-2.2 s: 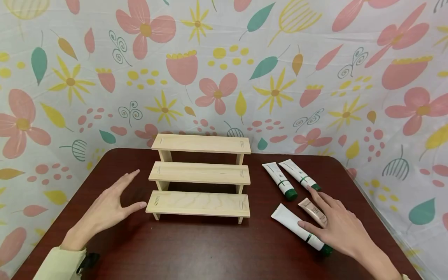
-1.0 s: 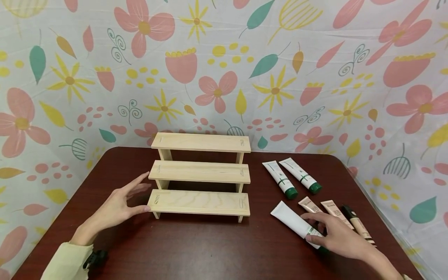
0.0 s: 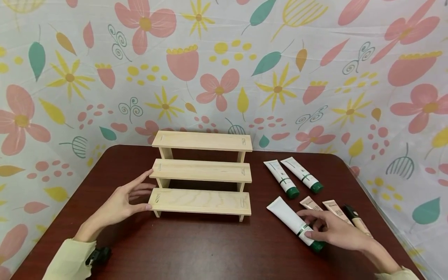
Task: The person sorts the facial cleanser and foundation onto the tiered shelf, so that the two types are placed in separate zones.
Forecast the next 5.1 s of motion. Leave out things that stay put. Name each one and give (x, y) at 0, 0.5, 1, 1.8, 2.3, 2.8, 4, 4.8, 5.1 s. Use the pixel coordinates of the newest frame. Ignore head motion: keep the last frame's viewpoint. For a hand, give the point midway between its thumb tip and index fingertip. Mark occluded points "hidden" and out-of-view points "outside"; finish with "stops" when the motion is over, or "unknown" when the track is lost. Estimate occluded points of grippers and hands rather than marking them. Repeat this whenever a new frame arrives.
white cleanser tube with green cap: (295, 223) (294, 223) (293, 222) (292, 213) (291, 205) (286, 193) (240, 156) (208, 128) (198, 119)
right hand: (307, 222) (306, 222) (306, 224) (307, 219) (302, 213) (293, 202) (246, 166) (213, 139) (204, 130)

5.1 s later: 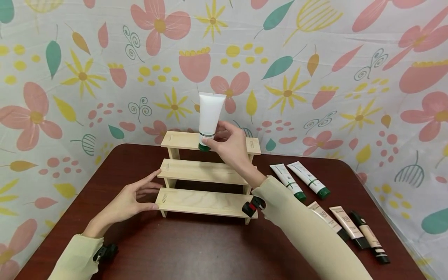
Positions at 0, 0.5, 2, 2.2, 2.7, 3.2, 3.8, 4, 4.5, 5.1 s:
white cleanser tube with green cap: (209, 121) (196, 115) (185, 117) stops
right hand: (213, 132) (201, 125) (193, 126) (194, 126) (194, 126) (201, 127) (238, 155) (253, 166) (285, 185) (310, 190)

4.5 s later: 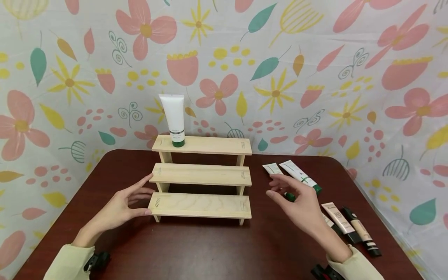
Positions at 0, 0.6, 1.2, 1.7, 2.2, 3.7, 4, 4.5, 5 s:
white cleanser tube with green cap: (277, 174) (277, 174) (277, 174) (277, 174) (279, 181) (275, 188) stops
right hand: (276, 184) (301, 188) (302, 182) (295, 180) (290, 179) (287, 186) (287, 186) (285, 187) (284, 189)

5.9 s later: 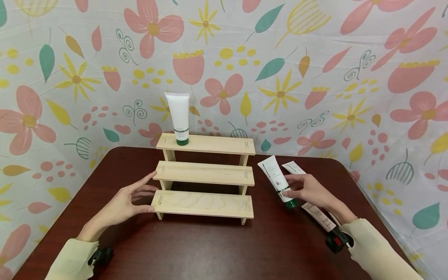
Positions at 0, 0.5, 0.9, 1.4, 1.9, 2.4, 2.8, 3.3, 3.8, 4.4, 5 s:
white cleanser tube with green cap: (278, 181) (281, 170) (271, 157) (247, 139) (230, 126) (212, 120) stops
right hand: (290, 185) (292, 177) (280, 163) (256, 148) (236, 134) (219, 127) (216, 127) (216, 127) (217, 127) (217, 127) (252, 143)

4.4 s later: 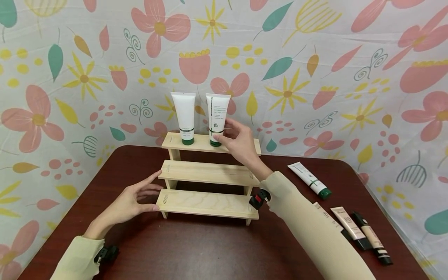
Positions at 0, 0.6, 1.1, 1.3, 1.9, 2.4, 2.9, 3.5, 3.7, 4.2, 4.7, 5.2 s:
white cleanser tube with green cap: (309, 180) (309, 180) (309, 180) (309, 180) (309, 180) (315, 182) (315, 181) (311, 181) (306, 182) (293, 187) (291, 187) (289, 187)
right hand: (223, 127) (258, 144) (303, 168) (315, 175) (328, 182) (326, 180) (323, 177) (319, 179) (314, 180) (301, 185) (299, 185) (297, 187)

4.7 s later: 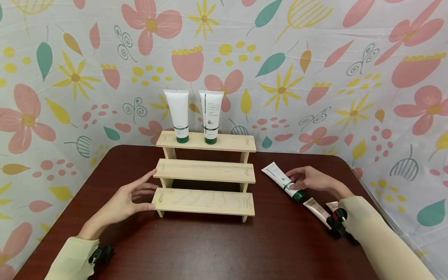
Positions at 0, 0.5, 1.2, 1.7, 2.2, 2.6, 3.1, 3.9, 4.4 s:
white cleanser tube with green cap: (283, 181) (281, 181) (281, 182) (284, 169) (283, 146) (269, 131) (255, 118) (240, 116) (240, 117)
right hand: (295, 181) (293, 183) (293, 184) (295, 175) (293, 155) (278, 141) (261, 128) (245, 125) (245, 126)

